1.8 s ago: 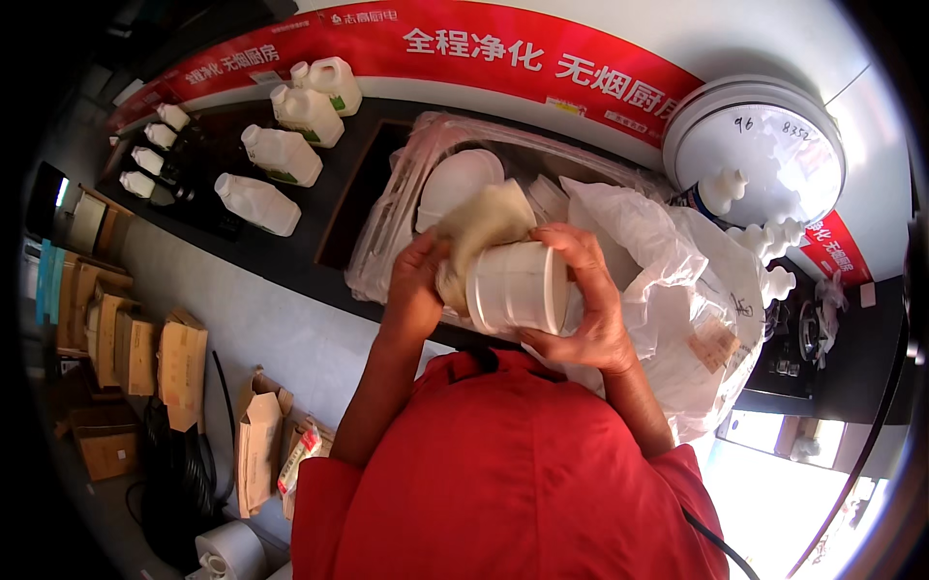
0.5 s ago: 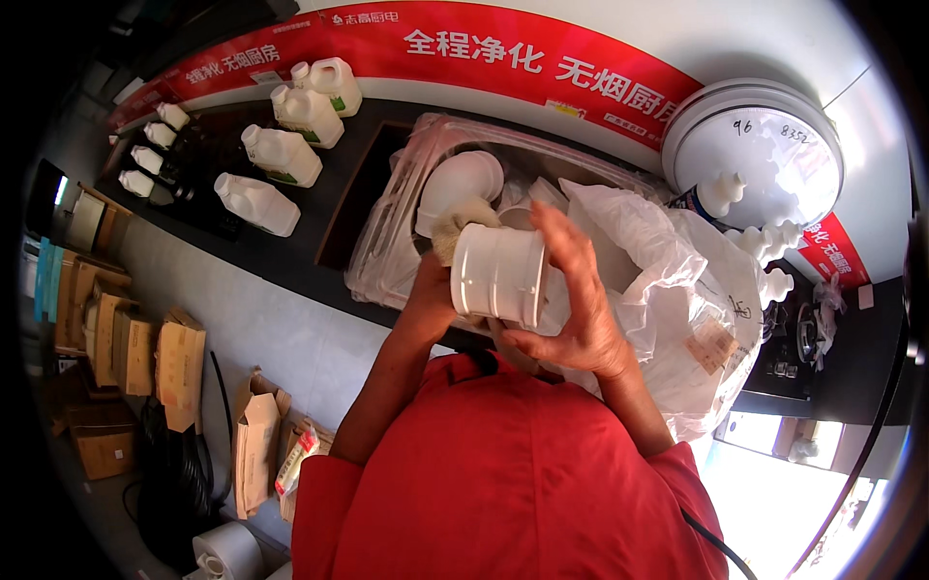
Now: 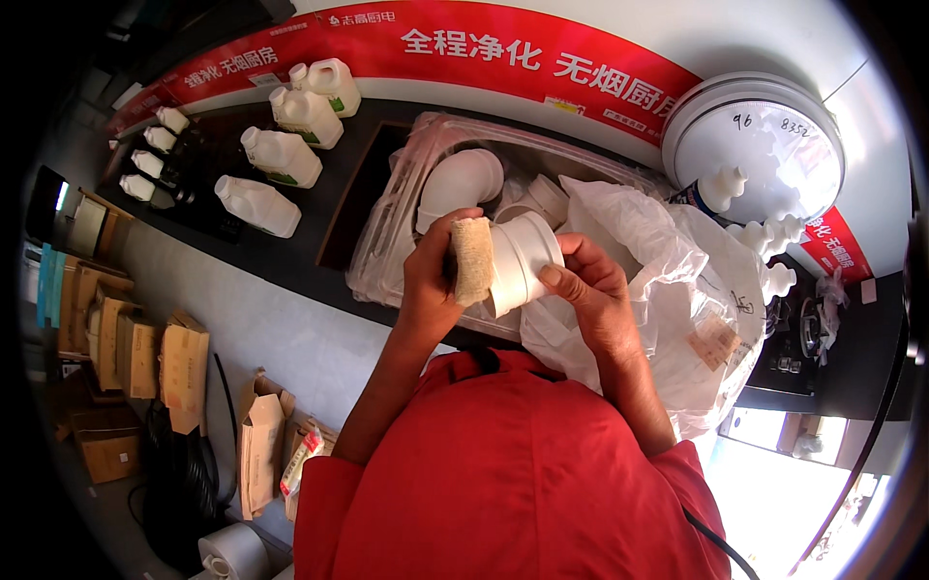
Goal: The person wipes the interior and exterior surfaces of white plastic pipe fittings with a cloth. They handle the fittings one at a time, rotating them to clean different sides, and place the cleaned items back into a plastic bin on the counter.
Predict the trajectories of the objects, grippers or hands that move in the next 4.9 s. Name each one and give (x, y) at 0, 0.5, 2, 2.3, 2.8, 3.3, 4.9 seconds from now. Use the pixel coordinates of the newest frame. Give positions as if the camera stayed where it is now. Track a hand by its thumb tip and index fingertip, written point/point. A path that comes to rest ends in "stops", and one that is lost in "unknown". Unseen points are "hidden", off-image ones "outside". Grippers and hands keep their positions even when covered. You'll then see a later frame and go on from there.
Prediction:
white plastic pipe coupling: (523, 262) (559, 196) (464, 223) (457, 224) (479, 252) (495, 250) (479, 275)
beige cloth: (472, 260) (503, 257) (473, 286) (512, 305) (510, 252) (567, 264) (538, 283)
left hand: (491, 263)/(475, 214) (501, 285)/(478, 244) (441, 238)/(484, 223) (430, 238)/(480, 216) (519, 283)/(490, 225) (519, 293)/(481, 223) (486, 302)/(464, 244)
right hand: (551, 273)/(540, 250) (573, 244)/(588, 229) (481, 312)/(492, 276) (534, 307)/(529, 286) (520, 285)/(540, 253) (580, 260)/(599, 206) (532, 269)/(534, 242)

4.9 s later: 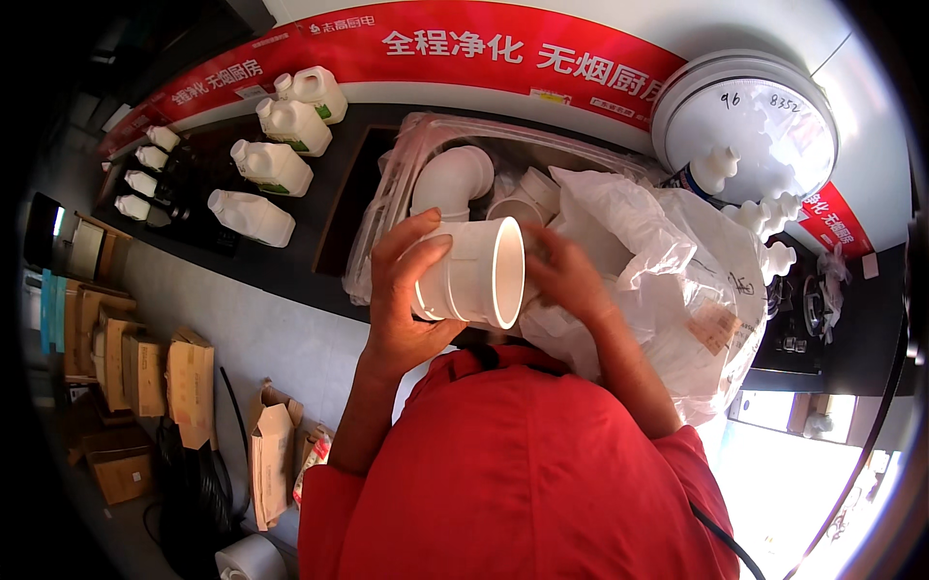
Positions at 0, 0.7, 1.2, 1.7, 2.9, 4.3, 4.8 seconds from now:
white plastic pipe coupling: (467, 271) (490, 294) (456, 250) (424, 242) (457, 262) (454, 244) (497, 277)
beige cloth: (531, 275) (526, 237) (563, 226) (487, 238) (537, 214) (580, 262) (558, 310)
left hand: (478, 298)/(448, 241) (484, 317)/(471, 253) (471, 279)/(430, 217) (458, 265)/(412, 211) (387, 262)/(486, 229) (460, 262)/(429, 212) (504, 307)/(485, 234)
right hand: (524, 262)/(525, 234) (524, 250)/(504, 234) (564, 216)/(568, 192) (492, 301)/(469, 279) (543, 214)/(547, 184) (597, 201)/(571, 213) (537, 251)/(508, 253)

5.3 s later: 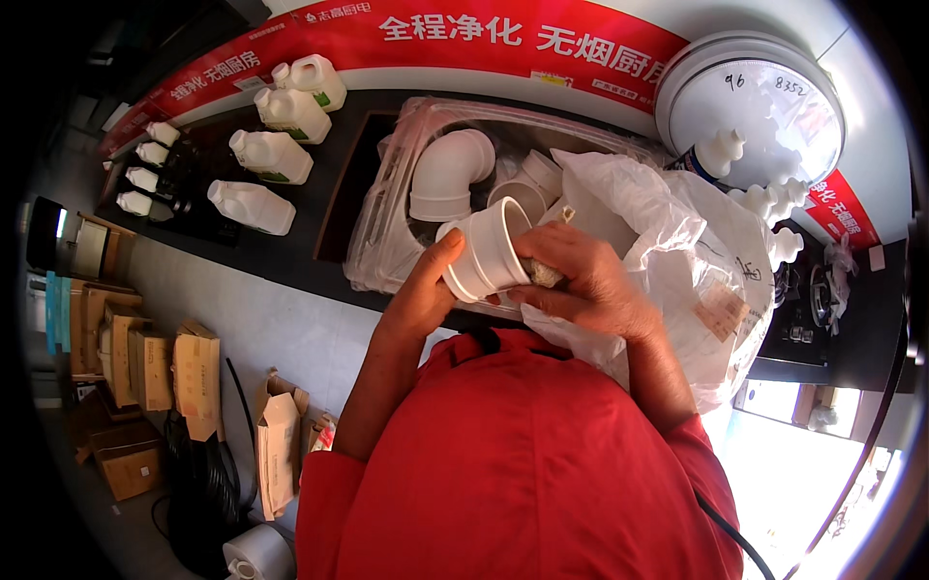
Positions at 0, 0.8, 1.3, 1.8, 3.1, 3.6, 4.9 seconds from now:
white plastic pipe coupling: (486, 251) (472, 268) (468, 221) (480, 225) (469, 235) (472, 236) (443, 232)
beige cloth: (546, 267) (521, 217) (515, 242) (525, 253) (509, 274) (509, 269) (504, 281)
left hand: (458, 238)/(484, 217) (462, 232)/(467, 205) (430, 205)/(428, 184) (460, 225)/(444, 187) (447, 223)/(455, 190) (461, 240)/(441, 186) (421, 229)/(421, 179)
right hand: (518, 298)/(507, 252) (523, 227)/(517, 193) (510, 239)/(513, 219) (499, 261)/(508, 222) (490, 288)/(488, 248) (491, 281)/(488, 238) (493, 255)/(484, 245)

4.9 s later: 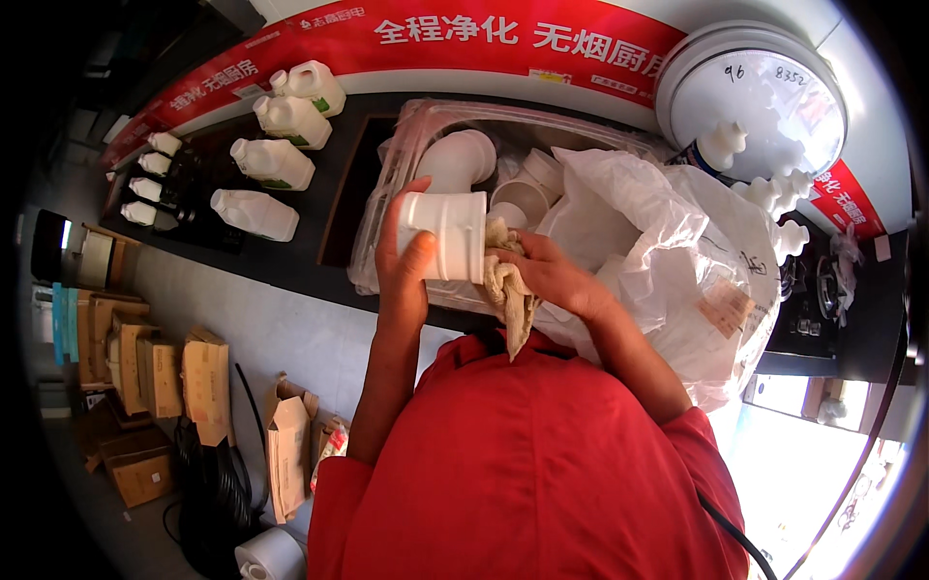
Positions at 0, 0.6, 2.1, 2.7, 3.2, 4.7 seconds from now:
white plastic pipe coupling: (443, 236) (446, 236) (504, 216) (481, 236) (475, 236) (373, 225)
beige cloth: (507, 283) (479, 233) (462, 190) (512, 297) (511, 297) (620, 160)
left hand: (420, 235)/(419, 184) (397, 213)/(446, 192) (453, 226)/(472, 197) (450, 230)/(490, 206) (453, 233)/(483, 212) (382, 240)/(354, 204)
right hand: (494, 257)/(486, 247) (503, 272)/(495, 214) (503, 261)/(504, 239) (515, 241)/(496, 235) (510, 250)/(489, 241) (643, 182)/(652, 147)

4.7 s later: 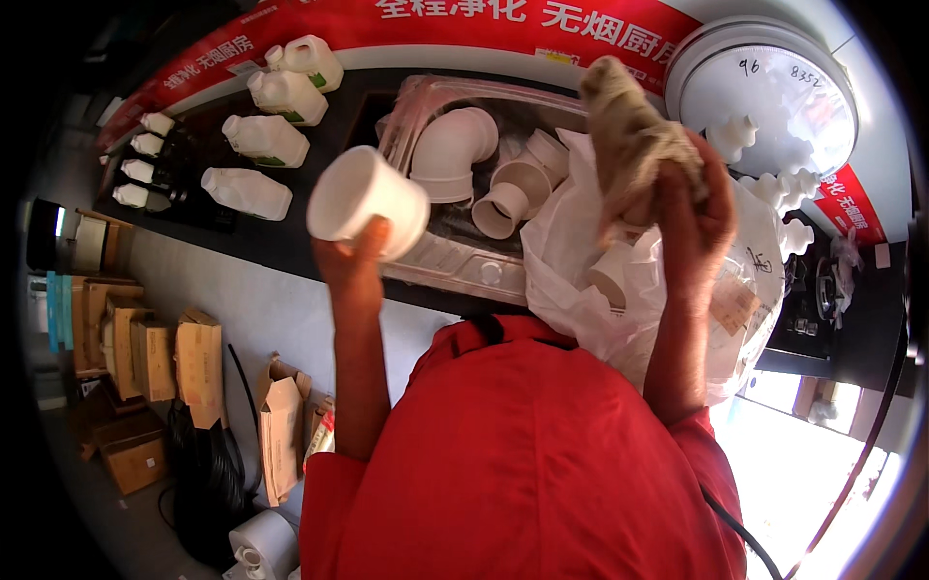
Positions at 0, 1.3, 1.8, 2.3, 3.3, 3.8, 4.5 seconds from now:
white plastic pipe coupling: (369, 204) (506, 123) (524, 125) stops
beige cloth: (633, 145) (681, 202) (684, 203) (686, 204) (680, 197) (554, 174) (592, 188)
white plastic pipe coupling: (613, 275) (613, 275) (613, 275) (613, 275) (600, 246) (515, 210) (525, 251)
left hand: (378, 220)/(349, 182) (516, 138)/(487, 98) (529, 138)/(503, 101) (522, 138)/(511, 101) (612, 265)/(588, 246) (530, 215)/(503, 181) (529, 299)/(510, 201)
right hand: (656, 169)/(667, 135) (716, 206)/(709, 188) unknown

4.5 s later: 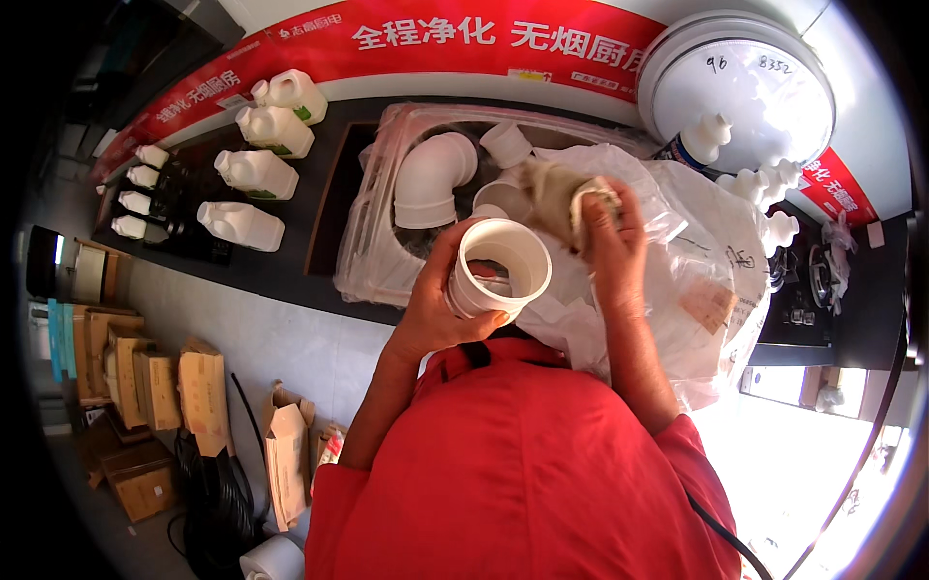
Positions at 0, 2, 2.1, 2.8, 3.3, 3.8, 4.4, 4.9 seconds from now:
beige cloth: (563, 203) (475, 249) (456, 269) (500, 226) (473, 282) (540, 243) (485, 285) (493, 253)
white plastic pipe coupling: (498, 270) (438, 295) (438, 308) (419, 286) (433, 293) (410, 279) (425, 286) (433, 265)
left hand: (507, 315)/(483, 222) (466, 323)/(424, 235) (471, 336)/(434, 247) (409, 321)/(402, 232) (446, 333)/(431, 248) (406, 309)/(394, 234) (434, 314)/(424, 234) (449, 294)/(408, 210)
right hand: (587, 199)/(585, 184) (513, 280)/(497, 213) (489, 293)/(460, 235) (539, 254)/(524, 209) (502, 300)/(472, 279) (570, 225)/(558, 208) (477, 281)/(467, 279) (471, 288)/(471, 248)

